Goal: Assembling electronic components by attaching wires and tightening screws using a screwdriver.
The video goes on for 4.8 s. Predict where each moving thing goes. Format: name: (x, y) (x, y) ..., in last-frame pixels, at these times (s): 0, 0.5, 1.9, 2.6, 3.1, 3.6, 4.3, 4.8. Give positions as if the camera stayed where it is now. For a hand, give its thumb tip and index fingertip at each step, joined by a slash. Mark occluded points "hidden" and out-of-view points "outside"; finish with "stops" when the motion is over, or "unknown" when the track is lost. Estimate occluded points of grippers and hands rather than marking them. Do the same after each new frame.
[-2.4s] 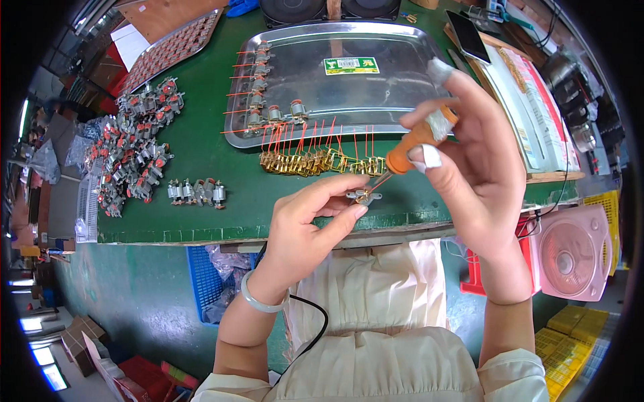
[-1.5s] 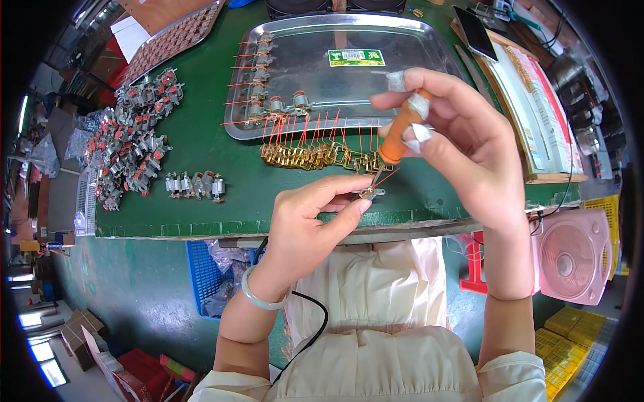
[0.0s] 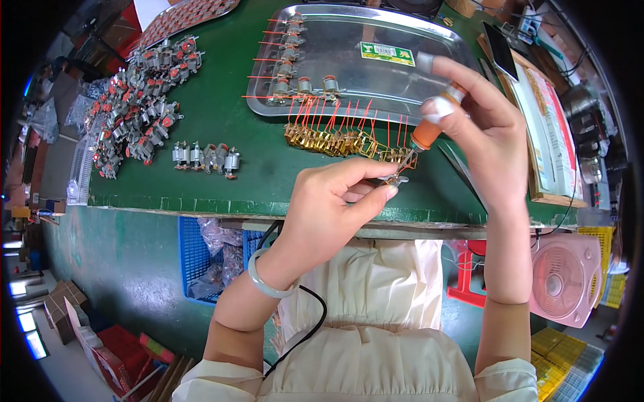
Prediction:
orange-handled screwdriver: (431, 126) (433, 123) (476, 185) (434, 213) (421, 207) (434, 215) (454, 204) (451, 198)
silver meter movement with red needle: (392, 180) (394, 180) (410, 188) (381, 137) (373, 139) (393, 152) (406, 172) (409, 173)
left hand: (389, 192)/(393, 165) (389, 193)/(394, 165) (398, 189)/(405, 155) (363, 146)/(371, 117) (363, 151)/(357, 116) (369, 155)/(376, 121) (386, 165)/(391, 152) (392, 170)/(394, 151)
right hand: (440, 105)/(431, 66) (455, 115)/(429, 77) (455, 163)/(439, 154) (425, 224)/(437, 205) (443, 199)/(411, 188) (434, 203)/(413, 199) (418, 195)/(413, 186) (413, 198)/(411, 176)

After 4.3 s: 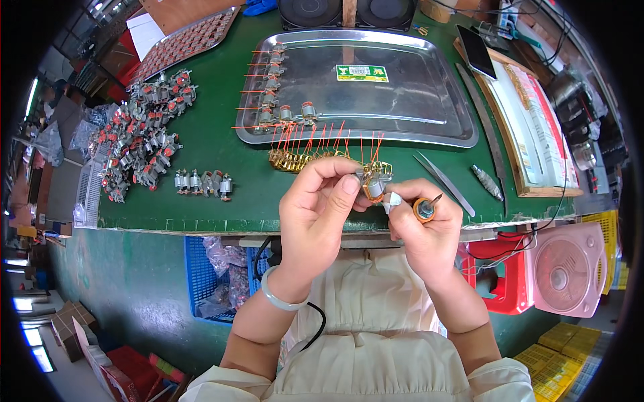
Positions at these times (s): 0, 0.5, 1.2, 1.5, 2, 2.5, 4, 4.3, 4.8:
orange-handled screwdriver: (425, 209) (421, 203) (418, 201) (418, 193) (417, 206) (446, 182) (451, 187) (400, 211) (360, 116)
silver meter movement with red needle: (374, 185) (376, 185) (372, 182) (372, 181) (364, 182) (371, 172) (362, 176) (344, 177) (334, 109)
metal tweezers: (447, 184) (447, 184) (447, 184) (447, 184) (447, 184) (437, 174) (446, 181) (445, 182) (441, 186)
left hand: (352, 180)/(359, 168) (357, 184)/(358, 167) (352, 187)/(347, 172) (353, 186)/(348, 171) (346, 185)/(344, 169) (348, 178)/(352, 163) (361, 202)/(339, 171) (347, 206)/(320, 172) (198, 180)/(191, 165)
right hand: (390, 204)/(384, 196) (385, 207)/(381, 188) (388, 203)/(377, 184) (386, 197)/(375, 188) (380, 203)/(381, 190) (447, 184)/(452, 167) (451, 183)/(449, 164) (381, 205)/(374, 181) (364, 119)/(356, 105)

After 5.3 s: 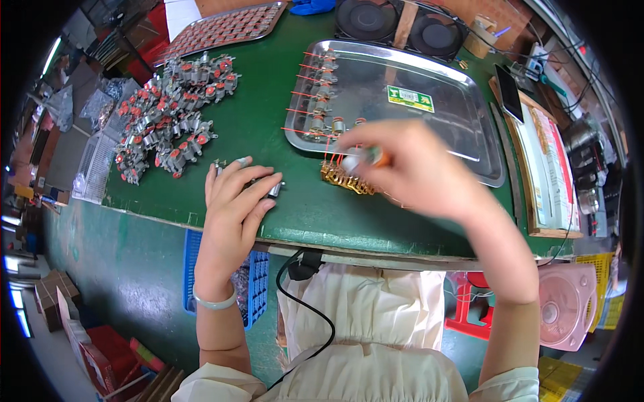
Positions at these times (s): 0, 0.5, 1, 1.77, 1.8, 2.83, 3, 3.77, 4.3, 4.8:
orange-handled screwdriver: (376, 158) (280, 202) (363, 248) (432, 227) (434, 225) (475, 209) (468, 208) (467, 211) (466, 210) (452, 225)
silver meter movement: (275, 189) (260, 191) (314, 222) (401, 217) (403, 216) (413, 215) (424, 215) (427, 212) (426, 210) (414, 198)
brass frame with red needle: (425, 198) (425, 198) (425, 198) hidden hidden (433, 200) (429, 209) (426, 209) (425, 207) (412, 196)
left hand: (265, 201)/(274, 178) (256, 196)/(267, 169) (308, 232)/(312, 201) (381, 220)/(394, 205) (382, 220)/(396, 205) (401, 210)/(399, 195) (412, 211)/(410, 196) (413, 207)/(412, 195) (413, 206)/(412, 193) (405, 202)/(399, 180)
right hand: (355, 166)/(350, 145) (287, 219)/(293, 196) (338, 246)/(332, 212) (412, 231)/(423, 217) (414, 230)/(423, 218) (449, 211)/(457, 166) (444, 215)/(443, 175) (441, 213)/(443, 174) (439, 211)/(441, 179) (439, 232)/(456, 199)

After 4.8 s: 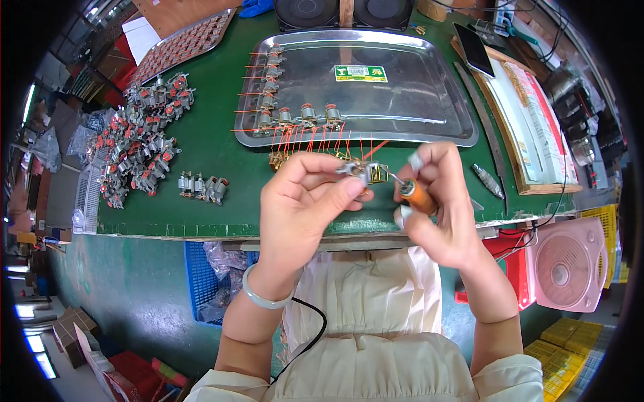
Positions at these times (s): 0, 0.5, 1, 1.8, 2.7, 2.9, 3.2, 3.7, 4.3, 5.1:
orange-handled screwdriver: (416, 196) (397, 210) (391, 205) (386, 210) (435, 153) (423, 141) (409, 138) (405, 139) (408, 134) (401, 134)
silver meter movement: (357, 174) (335, 153) (332, 156) hidden (364, 190) (370, 192) (369, 193) (370, 193) stops
brass frame with red needle: (362, 172) (341, 161) (339, 162) hidden (366, 191) stops
left hand: (352, 180)/(345, 158) (323, 159)/(323, 133) (322, 168)/(311, 135) unknown
right hand: (403, 205)/(416, 167) (396, 223)/(399, 195) (404, 215)/(399, 190) (400, 200)/(380, 212) (429, 167)/(443, 106) (421, 149)/(434, 85) (414, 147)/(413, 87) (409, 133)/(410, 89) (405, 123)/(402, 86) (408, 126)/(401, 80)

